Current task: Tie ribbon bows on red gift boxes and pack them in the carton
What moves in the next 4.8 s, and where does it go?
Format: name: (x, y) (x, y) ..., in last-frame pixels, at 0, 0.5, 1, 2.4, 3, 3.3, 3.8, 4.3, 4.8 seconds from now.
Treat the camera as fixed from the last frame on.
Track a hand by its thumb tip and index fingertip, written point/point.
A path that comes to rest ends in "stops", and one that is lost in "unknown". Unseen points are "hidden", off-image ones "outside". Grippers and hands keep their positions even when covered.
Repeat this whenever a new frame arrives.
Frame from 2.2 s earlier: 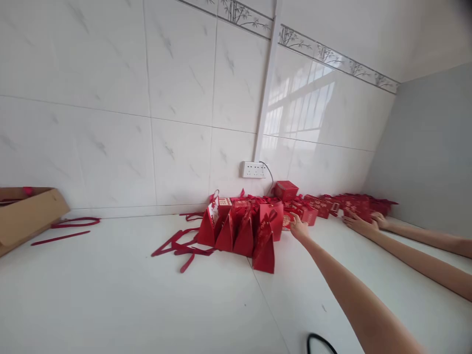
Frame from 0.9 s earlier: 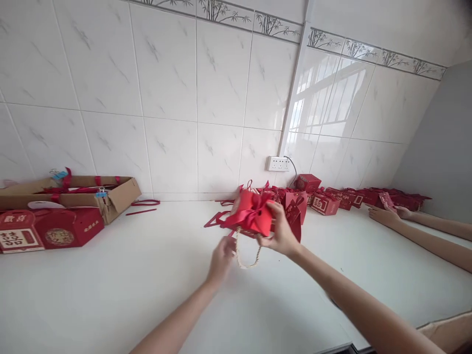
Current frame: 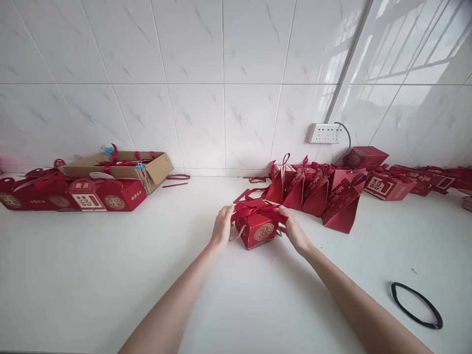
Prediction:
red gift box with rope handles: (257, 224) (258, 220) (255, 217) (260, 220) (282, 199) (272, 205) (257, 220) stops
left hand: (234, 205)/(238, 211) (247, 215)/(246, 207) (245, 216)/(239, 195) (251, 218)/(241, 225) (245, 221)/(247, 223) (234, 209)/(238, 207) (246, 212)/(239, 212) (245, 210)/(242, 216) (240, 209)/(243, 205)
right hand: (278, 204)/(265, 212) (273, 214)/(268, 213) (268, 215)/(274, 225) (266, 230)/(274, 198) (300, 194)/(277, 201) (284, 212)/(270, 202) (264, 242)/(267, 197) (270, 216)/(280, 224) (273, 209)/(280, 220)

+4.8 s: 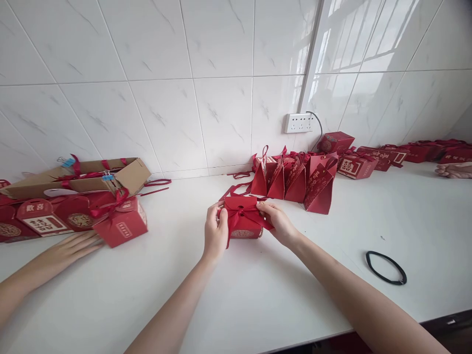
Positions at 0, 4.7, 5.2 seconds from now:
red double-happiness box with ribbon bow: (122, 221) (122, 221) (152, 206)
left hand: (223, 208)/(227, 204) (261, 246)/(262, 239) (173, 207)/(137, 208)

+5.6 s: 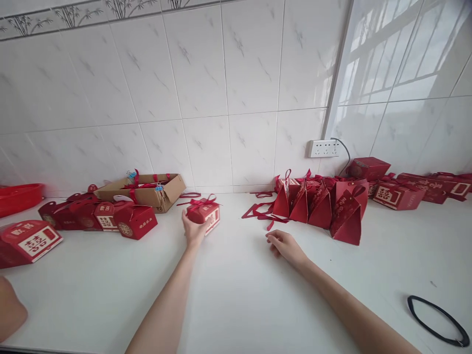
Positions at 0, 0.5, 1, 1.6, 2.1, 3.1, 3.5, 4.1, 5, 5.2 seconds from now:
red double-happiness box with ribbon bow: (204, 216) (269, 241) (271, 243) (268, 260) (285, 277) (281, 272) (266, 237) (270, 237) (271, 233) (271, 233)
left hand: (213, 216)/(185, 208) (252, 248)/(252, 221) (254, 233)/(246, 241) (254, 229)/(254, 239) (273, 269)/(259, 259) (269, 295)/(270, 230) (258, 256)/(264, 222) (262, 261)/(264, 230) (255, 228)/(244, 239) (257, 230)/(247, 240)
right hand: (265, 236)/(265, 240) (285, 220)/(282, 233) (281, 225)/(283, 231) (279, 238)/(293, 247) (271, 235)/(272, 243) (285, 249)/(304, 261) (280, 247)/(286, 263) (287, 225)/(295, 244) (282, 225)/(286, 241) (284, 225)/(288, 239)

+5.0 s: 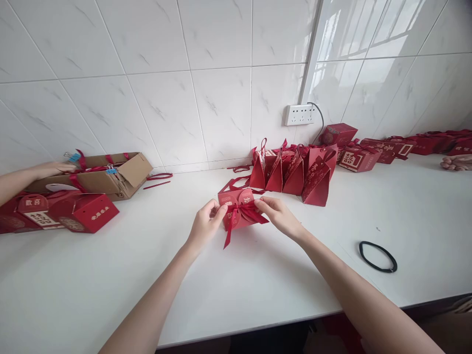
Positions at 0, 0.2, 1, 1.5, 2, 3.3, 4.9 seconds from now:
red double-happiness box with ribbon bow: (239, 209) (240, 209) (238, 208) (241, 209) (267, 183) (245, 201) (243, 211)
left hand: (227, 205)/(215, 218) (228, 206)/(218, 219) (223, 204)/(216, 216) (226, 203)/(216, 216) (211, 199)/(210, 207) (223, 206)/(236, 191) (232, 219)/(240, 209)
right hand: (254, 199)/(259, 214) (256, 198)/(261, 212) (256, 199)/(265, 208) (250, 233)/(248, 185) (274, 182)/(252, 188) (270, 195)/(253, 186) (263, 241)/(255, 175)

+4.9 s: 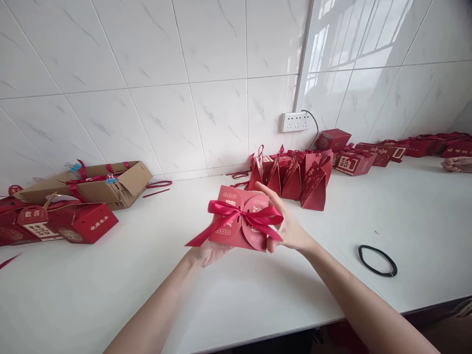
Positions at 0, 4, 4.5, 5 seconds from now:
left hand: (232, 227)/(239, 216) (349, 288)/(346, 275) (279, 250)/(286, 251) (276, 243)/(282, 241)

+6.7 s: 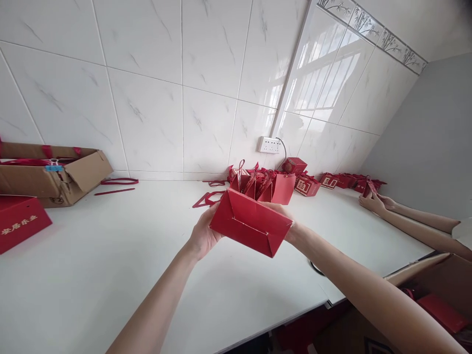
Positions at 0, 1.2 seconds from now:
red triangular gift box: (250, 222) (214, 189)
left hand: (220, 206)/(227, 214) (209, 224)/(207, 214)

